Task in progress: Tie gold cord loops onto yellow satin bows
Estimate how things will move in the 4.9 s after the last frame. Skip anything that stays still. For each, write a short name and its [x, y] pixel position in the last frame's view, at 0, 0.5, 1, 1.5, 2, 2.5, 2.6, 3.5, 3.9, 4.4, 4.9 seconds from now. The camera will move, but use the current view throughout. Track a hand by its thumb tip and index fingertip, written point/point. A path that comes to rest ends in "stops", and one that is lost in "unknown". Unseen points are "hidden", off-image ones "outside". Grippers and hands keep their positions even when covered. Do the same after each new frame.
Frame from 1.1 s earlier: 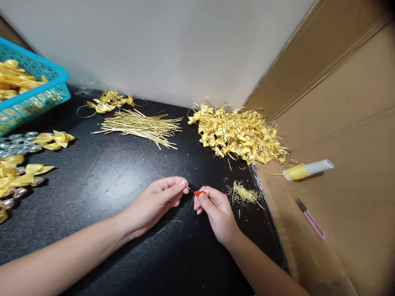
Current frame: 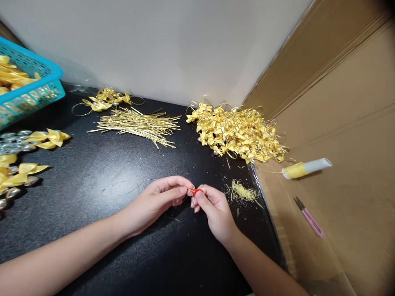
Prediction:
red needle threader: [196, 192] [195, 194] [196, 190] [199, 189] [199, 191] [199, 190] [199, 190] [197, 191] [197, 192] [193, 197] [189, 200]
long metal needle: hidden hidden [192, 201] [193, 200] [193, 198] [191, 194] [191, 194] hidden hidden [187, 187] [185, 188]
thin gold thread: [174, 218] [179, 205] [183, 194] [186, 184] [188, 185] [189, 186] [189, 186] [188, 186] [186, 185] [185, 181] [185, 181]
left hand: [191, 191]/[192, 194] [190, 195]/[188, 201] [186, 192]/[185, 200] [178, 195]/[177, 194] [187, 193]/[191, 195] [188, 191]/[188, 196] [186, 186]/[187, 194] [193, 201]/[190, 201] [186, 192]/[188, 197] [182, 188]/[183, 191] [181, 186]/[178, 193]
right hand: [196, 191]/[194, 209] [193, 194]/[192, 210] [199, 189]/[196, 207] [201, 188]/[199, 205] [200, 191]/[198, 208] [199, 190]/[199, 208] [200, 190]/[198, 207] [197, 191]/[196, 208] [198, 192]/[198, 209] [194, 200]/[199, 217] [189, 203]/[198, 217]

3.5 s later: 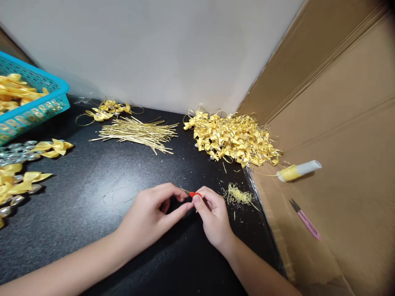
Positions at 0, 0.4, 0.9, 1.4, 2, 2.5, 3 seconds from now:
red needle threader: [193, 195] [193, 195] [189, 201] [186, 204] [186, 211] [196, 210] [196, 205]
long metal needle: hidden hidden [184, 191] [182, 193] [172, 181] [177, 182] [176, 182]
thin gold thread: [185, 190] [183, 189] [182, 185] [182, 185] [157, 199] [151, 199] [150, 199]
left hand: [189, 205]/[187, 205] [183, 196]/[185, 201] [179, 192]/[181, 195] [178, 191]/[176, 198] [164, 170]/[162, 173] [165, 166]/[164, 170] [164, 166]/[163, 173]
right hand: [193, 195]/[193, 212] [194, 196]/[195, 212] [191, 204]/[196, 221] [186, 207]/[195, 221] [187, 214]/[196, 228] [197, 212]/[204, 230] [197, 206]/[203, 225]

